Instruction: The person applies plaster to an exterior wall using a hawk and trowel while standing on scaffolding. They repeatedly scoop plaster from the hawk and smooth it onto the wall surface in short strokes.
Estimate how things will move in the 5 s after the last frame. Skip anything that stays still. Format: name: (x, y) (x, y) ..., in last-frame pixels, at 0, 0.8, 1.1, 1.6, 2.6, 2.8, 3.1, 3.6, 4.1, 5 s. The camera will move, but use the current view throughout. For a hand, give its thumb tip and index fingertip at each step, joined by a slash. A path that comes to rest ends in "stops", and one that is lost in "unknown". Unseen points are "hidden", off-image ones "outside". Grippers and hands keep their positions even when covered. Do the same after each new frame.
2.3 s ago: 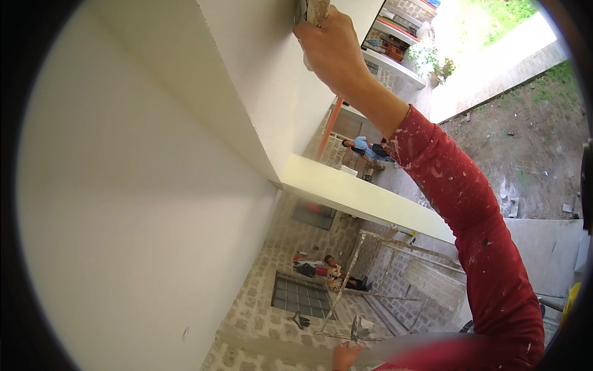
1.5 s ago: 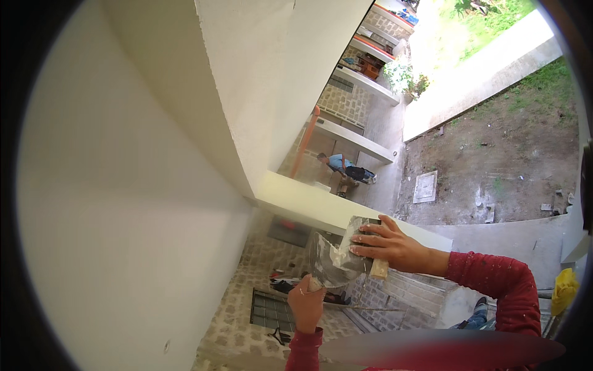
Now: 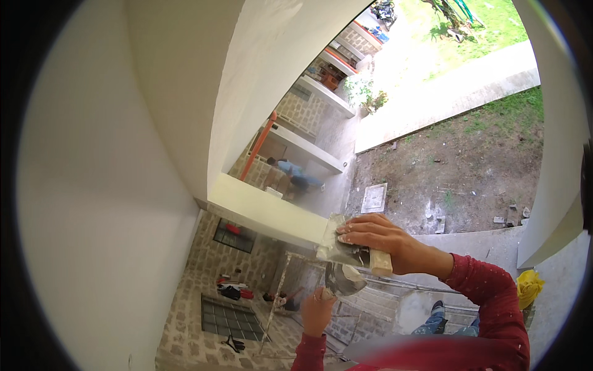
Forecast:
rectangular plaster scraper with wooden grip: (354, 249) (362, 184) (325, 35) (300, 31) (319, 16) (287, 46) (321, 20) (308, 223) (370, 101) (345, 16)
wide metal putty knife: (344, 279) (284, 270) (318, 298) (313, 320) (319, 321) (321, 318) (325, 319) (310, 277) (330, 283) (368, 317)
left hand: (337, 297)/(329, 294) (278, 295)/(270, 291) (312, 320)/(302, 317) (314, 341)/(299, 340) (322, 338)/(308, 340) (324, 338)/(308, 336) (326, 335)/(312, 334) (311, 302)/(302, 298) (328, 303)/(324, 298) (362, 334)/(356, 330)
right hand: (368, 254)/(348, 234) (371, 202)/(357, 188) (317, 45)/(310, 48) (287, 38)/(286, 35) (308, 16)/(305, 16) (287, 62)/(285, 62) (311, 17)/(306, 17) (319, 239)/(300, 204) (372, 113)/(364, 100) (357, 10)/(341, 9)

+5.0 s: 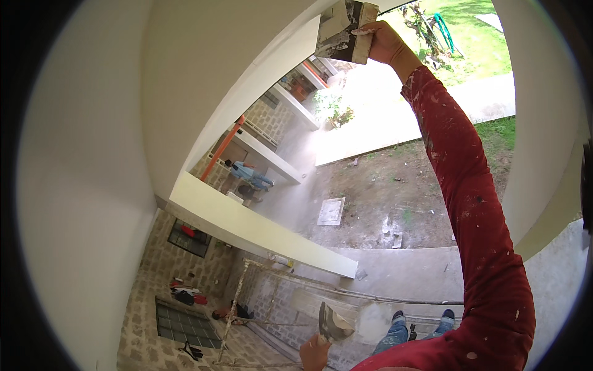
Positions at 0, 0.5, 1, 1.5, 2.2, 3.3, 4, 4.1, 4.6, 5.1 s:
rectangular plaster scraper with wooden grip: (346, 32) (382, 217) (414, 253) (421, 276) (515, 35) (359, 258) (427, 285) (435, 299) (463, 358) (462, 367)
wide metal putty knife: (334, 325) (355, 268) (396, 256) (408, 262) (363, 275) (356, 259) (390, 282) (391, 288) (407, 316) (406, 317)
left hand: (329, 341)/(322, 337) (349, 289)/(344, 283) (379, 274)/(377, 271) (395, 281)/(392, 276) (354, 292)/(351, 289) (342, 269)/(338, 268) (374, 293)/(376, 287) (376, 300)/(377, 295) (394, 328)/(391, 328) (396, 335)/(391, 337)
right hand: (359, 28)/(344, 24) (389, 226)/(376, 204) (423, 260)/(408, 252) (426, 293)/(415, 274) (499, 47)/(508, 41) (363, 270)/(351, 258) (424, 300)/(417, 285) (442, 308)/(439, 293) (457, 359)/(461, 364) (457, 370)/outside

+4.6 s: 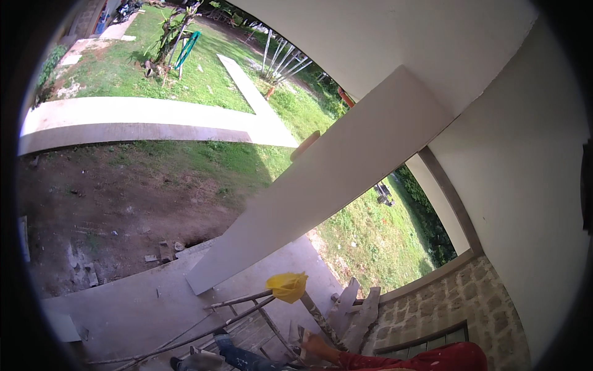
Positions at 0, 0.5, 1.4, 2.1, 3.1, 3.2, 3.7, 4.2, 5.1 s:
rectangular plaster scraper with wooden grip: (300, 341) (300, 347) (291, 352) (270, 322) (284, 265) (306, 200) (377, 70) (366, 53) (368, 51)
wide metal putty knife: (201, 358) (199, 360) (196, 363) (171, 329) (173, 233) (109, 265) outside hidden hidden
left hand: outside outside outside (168, 350)/(161, 353) (151, 297)/(143, 307) (120, 340)/(106, 344) unknown
right hand: (298, 345)/(304, 344) (301, 352)/(309, 354) (292, 354)/(297, 354) (273, 323)/(268, 317) (284, 259)/(287, 246) (304, 206)/(309, 185) (371, 63)/(363, 63) (368, 44)/(365, 44) (369, 43)/(369, 46)

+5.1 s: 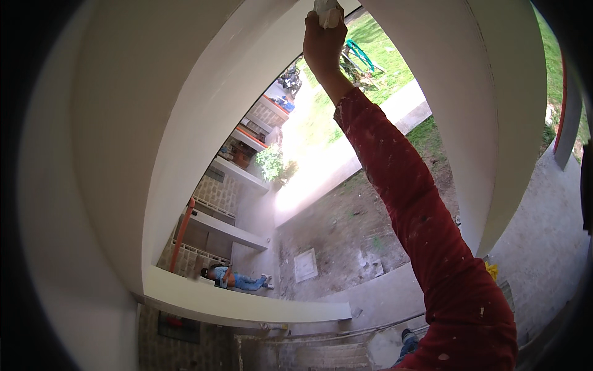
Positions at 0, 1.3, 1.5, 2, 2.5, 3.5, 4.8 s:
rectangular plaster scraper with wooden grip: (326, 11) (343, 40) (332, 12) (273, 52) (288, 40) (372, 318) (413, 303)
wide metal putty knife: hidden (293, 317) (297, 343) (298, 368) (313, 366) (353, 320) (393, 326)
left hand: outside (289, 341)/(283, 336) (299, 362)/(288, 358) outside outside (352, 337)/(349, 339) (385, 342)/(381, 342)
right hand: (310, 17)/(320, 6) (333, 69)/(337, 43) (320, 25)/(329, 4) (273, 62)/(283, 31) (279, 51)/(291, 21) (384, 318)/(368, 323) (398, 298)/(409, 294)

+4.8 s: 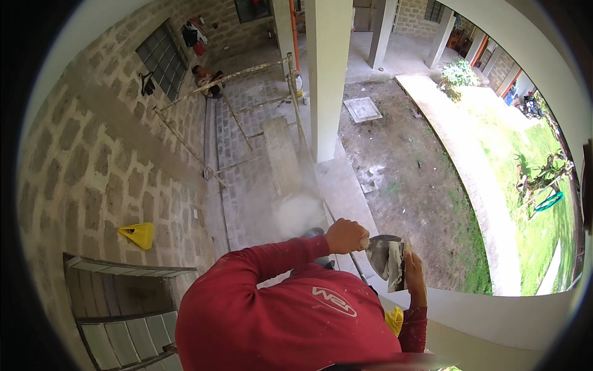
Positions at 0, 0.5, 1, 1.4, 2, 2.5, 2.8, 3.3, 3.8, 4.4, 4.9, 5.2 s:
rectangular plaster scraper with wooden grip: (397, 265) (397, 266) (444, 257) (413, 260) (449, 233) (422, 241) (417, 244) (392, 254) (339, 300) (342, 310) (359, 300) (359, 298)
wide metal putty knife: (382, 253) (361, 210) (404, 214) (412, 215) (417, 220) (408, 189) (398, 212) (378, 239) (364, 208) (305, 194) (270, 233) (255, 255)
left hand: (362, 247)/(359, 241) (344, 221)/(340, 209) (381, 212)/(379, 208) (389, 211)/(384, 213) (395, 206)/(393, 204) (385, 183)/(384, 180) (377, 207)/(385, 199) (367, 224)/(374, 221) (345, 204)/(347, 198) (290, 199)/(287, 196) (256, 248)/(254, 244) (249, 268)/(240, 263)
right hand: (405, 252)/(403, 259) (403, 267)/(408, 261) (430, 265)/(447, 258) (402, 267)/(413, 252) (449, 246)/(457, 228) (408, 255)/(421, 237) (403, 253)/(417, 238) (411, 259)/(402, 257) (342, 310)/(338, 307) (350, 314)/(348, 314) (363, 296)/(363, 301) (360, 296)/(361, 295)

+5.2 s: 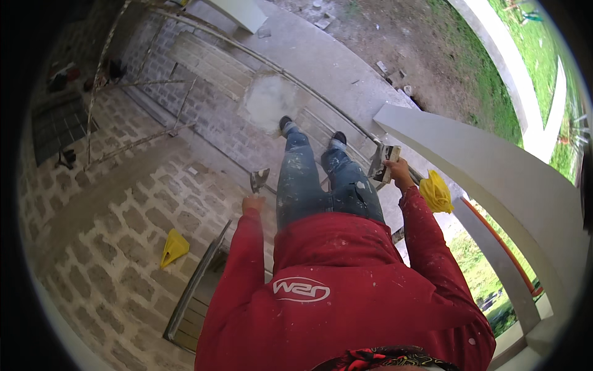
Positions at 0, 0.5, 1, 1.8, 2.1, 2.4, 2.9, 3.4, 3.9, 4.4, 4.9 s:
rectangular plaster scraper with wooden grip: (384, 163) (358, 131) (330, 121) (358, 91) (291, 69) (312, 118) (339, 89) (360, 97) (370, 102) (336, 91) outside
wide metal putty knife: (258, 179) (285, 162) (276, 167) (230, 116) (260, 101) (236, 67) (249, 97) (252, 209) (218, 165) (175, 124) (120, 101)
left hand: (263, 196)/(253, 197) (293, 175)/(289, 181) (288, 180)/(279, 183) (224, 146)/(215, 147) (231, 122)/(227, 129) (219, 105)/(214, 109) (248, 132)/(232, 125) (262, 216)/(262, 222) (229, 179)/(230, 184) (186, 135)/(187, 142) (128, 110)/(129, 118)
right hand: (384, 161)/(384, 159) (358, 131)/(359, 128) (331, 122)/(333, 118) (366, 105)/(359, 94) (319, 83)/(285, 72) (331, 126)/(305, 120) (357, 97)/(341, 79) (393, 165)/(396, 161) (365, 104)/(369, 104) (343, 80)/(343, 81) outside

